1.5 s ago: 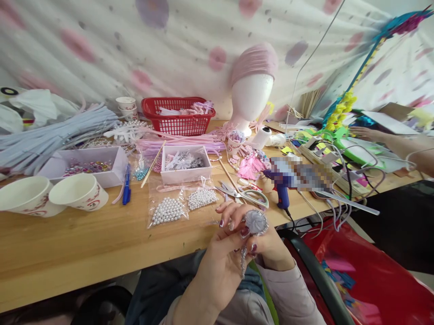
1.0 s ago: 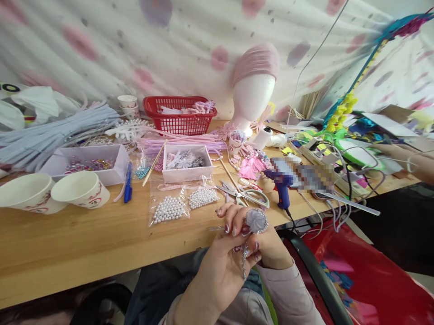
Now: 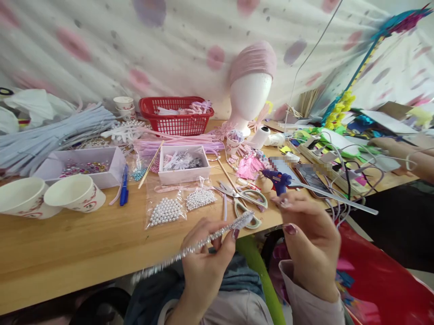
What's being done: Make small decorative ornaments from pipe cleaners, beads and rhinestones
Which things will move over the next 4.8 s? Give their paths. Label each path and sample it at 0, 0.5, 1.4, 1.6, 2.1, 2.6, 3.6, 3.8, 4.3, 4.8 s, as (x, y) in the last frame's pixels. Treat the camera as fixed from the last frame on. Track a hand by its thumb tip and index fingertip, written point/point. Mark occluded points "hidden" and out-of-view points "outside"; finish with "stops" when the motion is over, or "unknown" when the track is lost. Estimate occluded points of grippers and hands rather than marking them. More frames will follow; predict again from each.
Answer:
pale blue pipe-cleaner ornament with silver tinsel stem: (243, 220) (231, 214) (227, 213) (227, 213) (228, 214) (229, 217) (229, 215) (229, 214) (230, 213) (234, 221)
left hand: (232, 229)/(233, 229) (221, 230)/(228, 230) (220, 228)/(225, 230) (218, 228)/(225, 229) (222, 228)/(224, 229) (222, 222)/(211, 242) (224, 219)/(214, 233) (224, 218)/(215, 231) (227, 219)/(222, 228) (230, 226)/(221, 241)
right hand: (285, 223)/(285, 210) (232, 240)/(241, 262) (232, 230)/(233, 260) (232, 230)/(234, 259) (242, 229)/(254, 262) (249, 214)/(241, 209) (245, 210)/(241, 208) (243, 211)/(242, 209) (243, 211)/(241, 210) (257, 227)/(244, 206)

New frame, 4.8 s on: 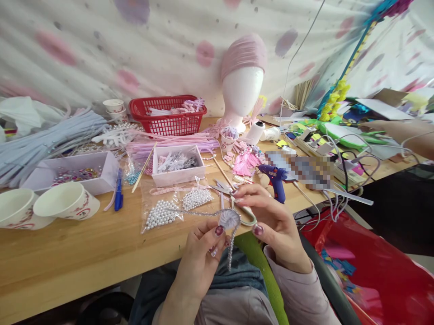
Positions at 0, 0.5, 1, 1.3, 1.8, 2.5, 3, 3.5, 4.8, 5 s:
pale blue pipe-cleaner ornament with silver tinsel stem: (229, 220) (243, 232) (242, 232) (240, 230) (244, 223) (218, 215) (202, 212) (208, 207) (224, 226) (223, 227)
left hand: (224, 225)/(217, 241) (236, 237)/(234, 241) (238, 238)/(230, 229) (235, 236)/(229, 232) (237, 236)/(232, 234) (191, 230)/(188, 221) (191, 219)/(190, 217) (194, 215)/(193, 213) (207, 227)/(210, 229) (208, 225)/(208, 227)
right hand: (250, 225)/(236, 205) (253, 268)/(224, 218) (242, 266)/(219, 238) (232, 254)/(222, 242) (235, 245)/(227, 236) (214, 229)/(213, 226) (209, 215)/(207, 217) (213, 209)/(210, 213) (224, 215)/(217, 211) (224, 214)/(218, 211)

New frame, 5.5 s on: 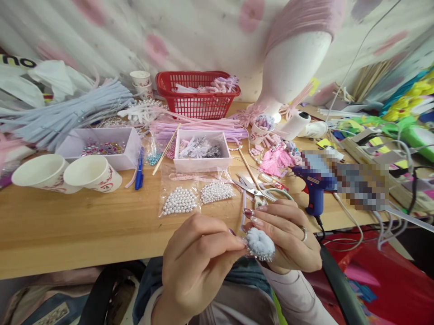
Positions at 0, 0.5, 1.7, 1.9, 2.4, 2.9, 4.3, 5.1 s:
pale blue pipe-cleaner ornament with silver tinsel stem: (260, 244) (245, 204) (221, 215) (218, 215) (219, 215) (218, 212) (230, 187) (219, 196)
left hand: (237, 236)/(242, 243) (215, 222)/(221, 217) (203, 212)/(216, 212) (207, 213)/(216, 214) (212, 213)/(216, 216) (194, 200)/(207, 201) (231, 192)/(224, 179) (218, 182)/(212, 179)
right hand: (260, 225)/(250, 222) (245, 205)/(241, 209) (227, 216)/(229, 221) (225, 216)/(229, 221) (223, 217)/(229, 221) (227, 212)/(231, 220) (242, 195)/(236, 199) (234, 200)/(230, 199)

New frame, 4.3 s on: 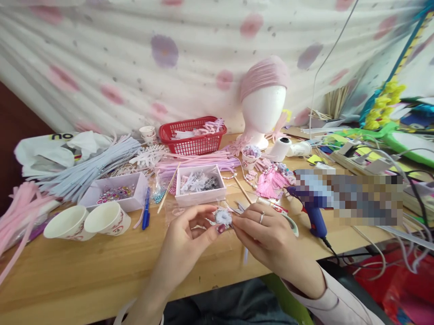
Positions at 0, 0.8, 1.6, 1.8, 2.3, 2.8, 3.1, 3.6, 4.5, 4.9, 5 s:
pale blue pipe-cleaner ornament with silver tinsel stem: (223, 218) (216, 227) (216, 218) (218, 220) (217, 225) (229, 216) (221, 222) (217, 228) (222, 246) (222, 233) (224, 231)
left hand: (223, 222)/(218, 210) (211, 214)/(208, 211) (217, 220)/(207, 198) (212, 219)/(203, 200) (204, 213)/(198, 201) (142, 201)/(132, 185) (213, 228)/(208, 212) (221, 231)/(221, 224) (221, 256)/(230, 227) (210, 225)/(205, 238) (205, 221)/(198, 238)
right hand: (234, 224)/(230, 229) (230, 230)/(226, 229) (229, 223)/(225, 223) (231, 224)/(226, 222) (231, 226)/(229, 232) (241, 221)/(239, 226) (233, 225)/(233, 231) (231, 231)/(232, 236) (231, 254)/(235, 270) (235, 239)/(229, 238) (235, 236)/(229, 236)

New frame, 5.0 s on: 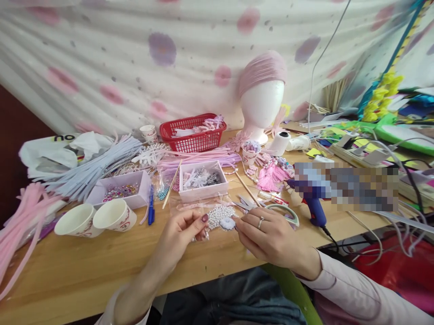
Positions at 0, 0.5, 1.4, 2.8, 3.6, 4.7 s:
pale blue pipe-cleaner ornament with silver tinsel stem: (228, 223) (240, 191) (251, 183) (254, 165) (237, 193) (233, 198)
left hand: (209, 214)/(204, 230) (210, 174)/(210, 169) (180, 163)/(177, 162) (222, 156)/(226, 159) (231, 184)/(235, 189) (229, 190)/(232, 195)
right hand: (239, 227)/(233, 227) (242, 200)/(244, 214) (251, 194)/(254, 207) (253, 177)/(252, 185) (242, 202)/(251, 211) (241, 203)/(252, 212)

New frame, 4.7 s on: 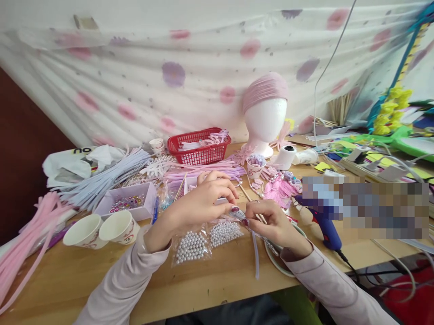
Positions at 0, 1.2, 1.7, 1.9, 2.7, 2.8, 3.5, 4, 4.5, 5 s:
pale blue pipe-cleaner ornament with silver tinsel stem: (237, 215) (244, 206) (245, 202) (247, 195) (249, 193) (249, 193) (248, 190) (242, 196) (233, 194) (228, 197)
left hand: (233, 205)/(236, 212) (250, 202)/(249, 205) (218, 164)/(213, 182) (228, 181)/(212, 192) (238, 189)/(233, 196) (238, 184)/(228, 199) (233, 184)/(231, 192) (240, 192)/(233, 185) (235, 197)/(232, 178) (226, 199)/(225, 173)
right hand: (245, 220)/(257, 230) (246, 214)/(256, 224) (248, 211)/(256, 220) (249, 206)/(255, 216) (249, 203)/(253, 212) (249, 203)/(252, 212) (249, 200)/(251, 211) (252, 200)/(248, 210) (246, 197)/(240, 204) (239, 201)/(240, 216)

